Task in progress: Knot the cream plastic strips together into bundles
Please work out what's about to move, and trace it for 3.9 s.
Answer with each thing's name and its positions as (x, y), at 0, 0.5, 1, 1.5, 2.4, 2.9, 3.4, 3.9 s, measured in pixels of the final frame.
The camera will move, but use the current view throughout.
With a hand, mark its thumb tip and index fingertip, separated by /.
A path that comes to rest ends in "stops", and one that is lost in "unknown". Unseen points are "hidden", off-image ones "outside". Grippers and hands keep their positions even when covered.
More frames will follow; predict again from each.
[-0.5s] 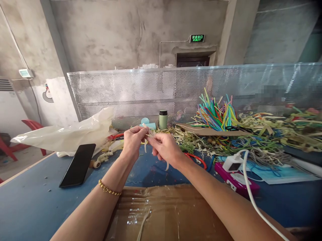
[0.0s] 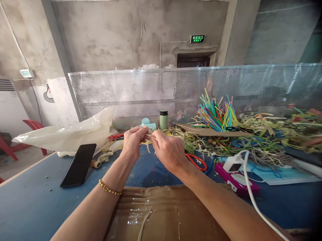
knotted bundle of cream plastic strips: (149, 135) (149, 135) (150, 137) (156, 139) stops
left hand: (149, 128)/(148, 133) (150, 129)/(146, 135) (153, 129)/(152, 135) (156, 133)/(156, 139) (160, 134)/(158, 141) (158, 135)/(156, 140) (157, 136)/(156, 140) (156, 138)/(155, 144)
right hand: (154, 137)/(154, 140) (154, 141)/(150, 143) (153, 138)/(152, 142) (158, 133)/(158, 136) (160, 134)/(160, 137) (161, 131)/(163, 136) (156, 139)/(159, 144) (160, 137)/(164, 142)

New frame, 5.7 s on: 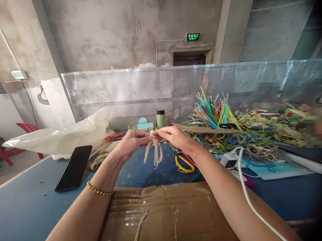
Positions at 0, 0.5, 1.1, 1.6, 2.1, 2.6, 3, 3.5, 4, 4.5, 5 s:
left hand: (154, 139)/(151, 145) (155, 141)/(153, 147) (148, 133)/(146, 138) (147, 133)/(145, 137) (147, 134)/(144, 138) (148, 136)/(145, 141) (152, 138)/(149, 144) (154, 139)/(151, 148) unknown
right hand: (156, 134)/(154, 139) (156, 137)/(157, 139) (154, 141)/(156, 145) (153, 135)/(152, 140) (151, 135)/(151, 139) (153, 135)/(152, 139) (152, 134)/(154, 137) (154, 139)/(157, 139) (154, 138)/(156, 139) (153, 139)/(156, 140) (162, 136)/(167, 141)

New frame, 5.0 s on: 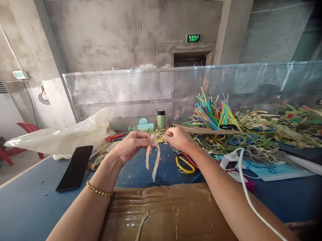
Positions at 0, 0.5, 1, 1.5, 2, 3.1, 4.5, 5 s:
knotted bundle of cream plastic strips: (154, 142) (152, 139) (151, 139) (149, 141) (149, 146) (151, 141) (150, 142) (148, 141)
left hand: (155, 141)/(153, 149) (155, 138)/(150, 145) (150, 140)/(149, 143) (148, 140)/(145, 143) (150, 147)/(147, 149) (151, 141)/(147, 145) (151, 142)/(148, 146) (147, 138)/(144, 142)
right hand: (163, 136)/(168, 142) (153, 140)/(161, 144) (157, 136)/(158, 143) (167, 130)/(159, 130) (162, 137)/(160, 140) (155, 143)/(156, 144) (152, 143)/(151, 148) (156, 146)/(157, 150)

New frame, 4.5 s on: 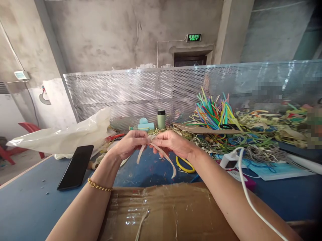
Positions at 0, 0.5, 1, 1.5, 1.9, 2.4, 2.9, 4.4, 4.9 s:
knotted bundle of cream plastic strips: (150, 141) (148, 140) (146, 137) (145, 136) (144, 136) (144, 137) (149, 142) (157, 138) (160, 139)
left hand: (151, 142)/(148, 145) (147, 137)/(144, 141) (144, 134)/(141, 138) (146, 135)/(141, 139) (145, 135)/(141, 139) (145, 137)/(141, 139) (152, 141)/(148, 144) (158, 137)/(155, 143) (158, 138)/(156, 144)
right hand: (152, 142)/(151, 148) (156, 145)/(157, 149) (164, 142)/(166, 145) (169, 123)/(168, 124) (171, 121)/(168, 120) (172, 119)/(171, 120) (172, 116)/(173, 118) (163, 133)/(162, 136) (164, 135)/(162, 137)

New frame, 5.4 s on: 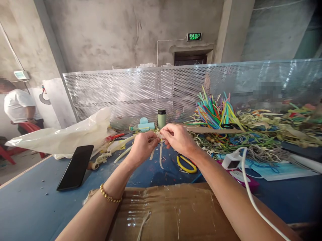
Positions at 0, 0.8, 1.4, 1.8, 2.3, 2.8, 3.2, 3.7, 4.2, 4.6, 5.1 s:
knotted bundle of cream plastic strips: (160, 139) (162, 141) (168, 151) (169, 149) (164, 142) (161, 140) (161, 141) (161, 137) (161, 140) (158, 138) (155, 136)
left hand: (160, 139)/(157, 146) (161, 143)/(157, 151) (168, 154)/(165, 161) (171, 155)/(169, 162) (163, 142)/(159, 150) (164, 145)/(159, 153) (165, 148)/(162, 154) (164, 139)/(163, 144) (166, 139)/(160, 148) (161, 133)/(157, 144) (158, 130)/(153, 141)
right hand: (162, 132)/(162, 137) (159, 133)/(157, 135) (164, 123)/(164, 124) (160, 127)/(157, 127) (158, 132)/(165, 144) (157, 137)/(160, 141) (155, 135)/(155, 141) (160, 126)/(162, 137) (160, 134)/(161, 137) (162, 129)/(162, 133) (156, 135)/(156, 136)

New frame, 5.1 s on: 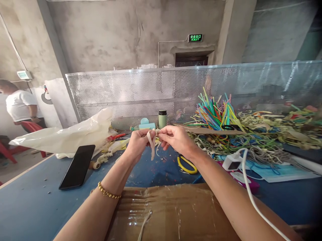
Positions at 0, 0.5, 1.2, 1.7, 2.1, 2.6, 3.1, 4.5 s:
left hand: (159, 130)/(154, 142) (156, 128)/(154, 139) (152, 128)/(154, 132) (153, 128)/(153, 133) (161, 132)/(160, 140) (165, 134)/(162, 142) (158, 130)/(159, 134) (157, 131)/(159, 131)
right hand: (157, 135)/(157, 136) (154, 136)/(162, 147) (159, 142)/(162, 146) (159, 145)/(162, 149) (158, 129)/(159, 135) (159, 129)/(159, 132) (158, 129)/(160, 136) (159, 140)/(164, 142)

